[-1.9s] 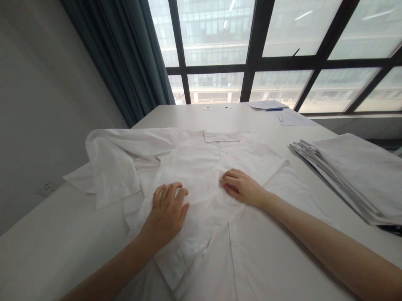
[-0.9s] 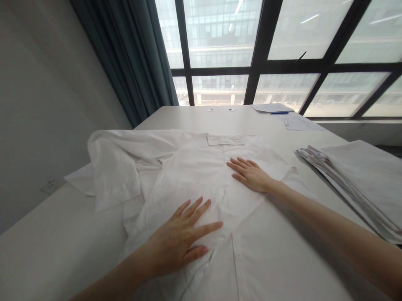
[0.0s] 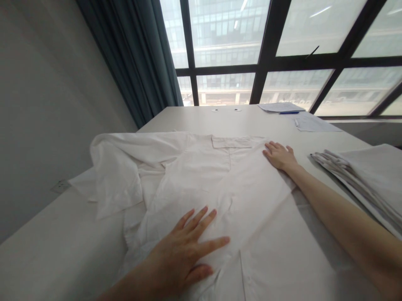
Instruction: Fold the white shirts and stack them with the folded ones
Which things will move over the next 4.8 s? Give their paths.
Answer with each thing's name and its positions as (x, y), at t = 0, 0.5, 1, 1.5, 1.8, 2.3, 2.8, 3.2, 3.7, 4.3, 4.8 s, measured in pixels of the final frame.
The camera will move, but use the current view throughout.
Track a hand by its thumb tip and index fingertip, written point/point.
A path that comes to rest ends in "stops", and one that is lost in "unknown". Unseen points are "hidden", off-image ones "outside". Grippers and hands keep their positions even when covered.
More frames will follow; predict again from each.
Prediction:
left hand: (211, 271)/(229, 242) (209, 271)/(227, 242) (209, 270)/(228, 241) (210, 267)/(227, 242) (202, 237)/(217, 221) (190, 214)/(191, 210) (190, 212)/(186, 220) (185, 218)/(185, 213) (181, 239)/(183, 224) (209, 291)/(208, 276) (202, 284)/(207, 295)
right hand: (264, 150)/(264, 144) (260, 148)/(260, 142) (256, 156)/(251, 152) (283, 165)/(279, 157) (293, 163)/(288, 157) stops

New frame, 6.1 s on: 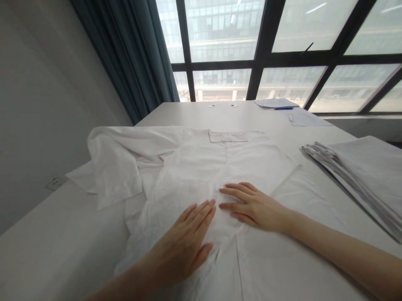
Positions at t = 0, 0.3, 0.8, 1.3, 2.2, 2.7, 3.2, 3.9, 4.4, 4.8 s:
left hand: (204, 241)/(218, 213) (204, 241)/(219, 214) (203, 242)/(221, 216) (204, 242)/(222, 216) (205, 236)/(222, 215) (206, 244)/(223, 217) (208, 244)/(224, 219) (205, 235)/(218, 225) (198, 242)/(212, 239) (203, 227)/(219, 209)
right hand: (233, 215)/(220, 206) (234, 212)/(220, 201) (238, 196)/(229, 192) (233, 207)/(222, 199) (236, 202)/(222, 188) (235, 207)/(220, 196) (233, 209)/(220, 202) (237, 194)/(228, 191) (244, 182)/(236, 178) (245, 182)/(234, 175)

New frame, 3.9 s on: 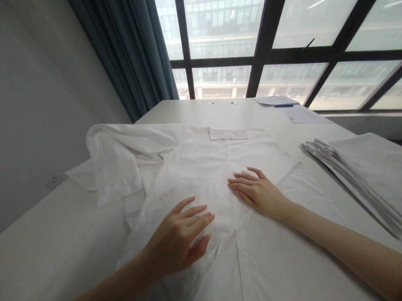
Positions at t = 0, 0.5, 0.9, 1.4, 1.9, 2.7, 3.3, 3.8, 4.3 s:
left hand: (205, 232)/(217, 222) (198, 239)/(212, 235) (203, 224)/(218, 206) (206, 238)/(222, 212) (205, 240)/(222, 212) (205, 244)/(222, 213) (206, 242)/(221, 213) (206, 240)/(222, 213) (210, 254)/(227, 228)
right hand: (236, 191)/(228, 188) (244, 180)/(236, 176) (245, 180)/(234, 172) (240, 177)/(233, 165) (245, 151)/(243, 144) (254, 138)/(256, 133) (255, 139)/(253, 136) (227, 184)/(217, 173) (270, 152)/(268, 146)

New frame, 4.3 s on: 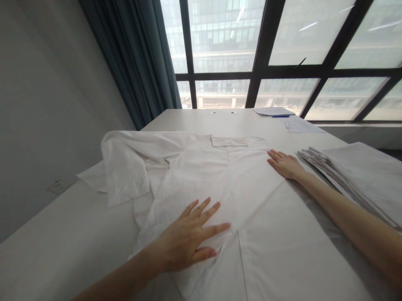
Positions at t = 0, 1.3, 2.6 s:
left hand: (214, 253)/(230, 228) (219, 276)/(236, 242) (206, 240)/(207, 235)
right hand: (268, 159)/(267, 153) (272, 168)/(268, 161) (273, 170)/(267, 166)

